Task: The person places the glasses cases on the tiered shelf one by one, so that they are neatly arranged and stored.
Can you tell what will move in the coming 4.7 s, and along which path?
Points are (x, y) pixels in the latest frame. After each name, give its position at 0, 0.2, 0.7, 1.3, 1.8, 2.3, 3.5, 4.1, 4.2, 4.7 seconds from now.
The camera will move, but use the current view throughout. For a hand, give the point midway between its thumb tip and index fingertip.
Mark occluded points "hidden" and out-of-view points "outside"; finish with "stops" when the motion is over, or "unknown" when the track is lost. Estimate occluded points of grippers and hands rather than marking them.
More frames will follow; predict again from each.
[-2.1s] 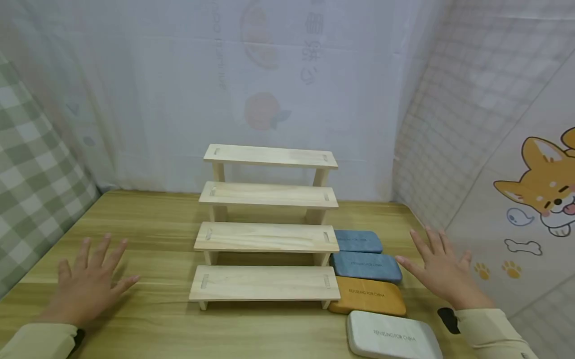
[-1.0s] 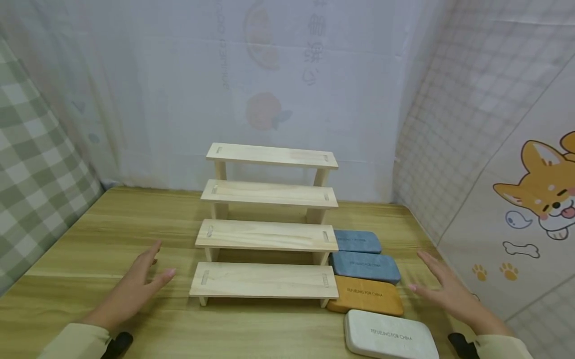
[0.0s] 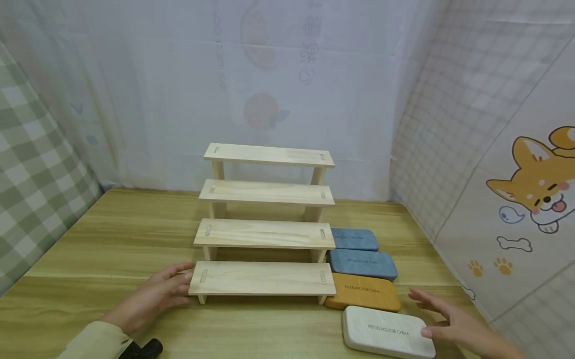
white glasses case: (388, 332) (388, 332) (388, 332) (389, 332) (390, 331) (392, 329) (351, 214) (327, 179) (323, 173) (306, 157)
right hand: (421, 308) (419, 316) (419, 327) (418, 334) unknown

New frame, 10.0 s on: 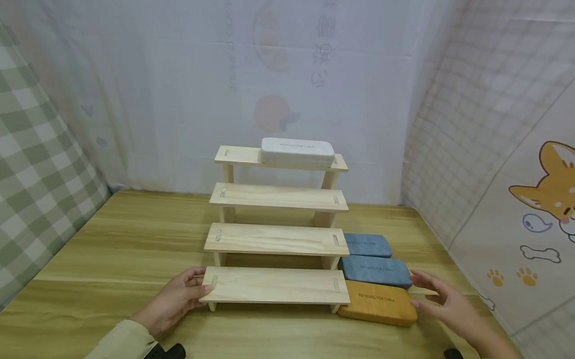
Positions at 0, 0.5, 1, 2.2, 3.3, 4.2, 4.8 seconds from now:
orange glasses case: (377, 303) (377, 303) (377, 303) (378, 303) (403, 295) (401, 252) (381, 217)
right hand: (419, 286) (416, 299) (411, 303) (408, 308) (441, 302) (436, 257) (415, 222)

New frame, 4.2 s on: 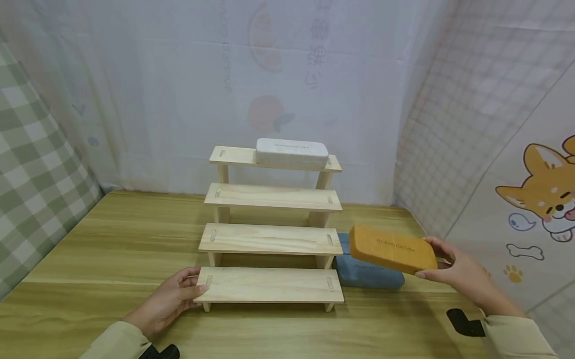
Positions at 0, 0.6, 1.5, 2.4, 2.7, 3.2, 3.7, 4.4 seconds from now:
orange glasses case: (393, 250) (373, 216) (328, 193) (301, 191) (296, 191) (291, 191) stops
right hand: (427, 255) (407, 221) (358, 197) (330, 192) (325, 192) (320, 194) (317, 193) (320, 189)

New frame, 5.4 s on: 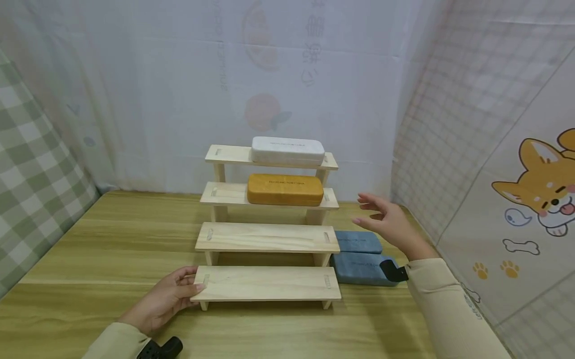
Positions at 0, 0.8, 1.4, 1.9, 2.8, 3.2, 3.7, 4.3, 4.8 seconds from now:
blue glasses case: (366, 269) (366, 269) (366, 269) (366, 269) (368, 269) (369, 269) (372, 272) (382, 269) (389, 251)
right hand: (363, 207) (389, 236) (397, 254) (397, 265) (394, 271) (395, 271) (400, 273) (413, 269) (420, 254)

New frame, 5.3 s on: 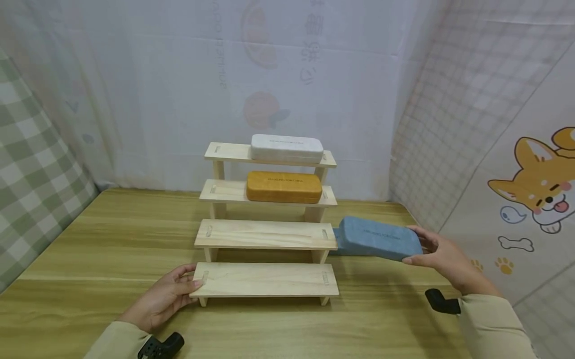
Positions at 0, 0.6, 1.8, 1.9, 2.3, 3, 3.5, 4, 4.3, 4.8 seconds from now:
blue glasses case: (381, 238) (352, 233) (303, 228) (302, 228) (295, 229) (284, 229) stops
right hand: (413, 242) (383, 234) (334, 225) (332, 225) (324, 228) (315, 227) stops

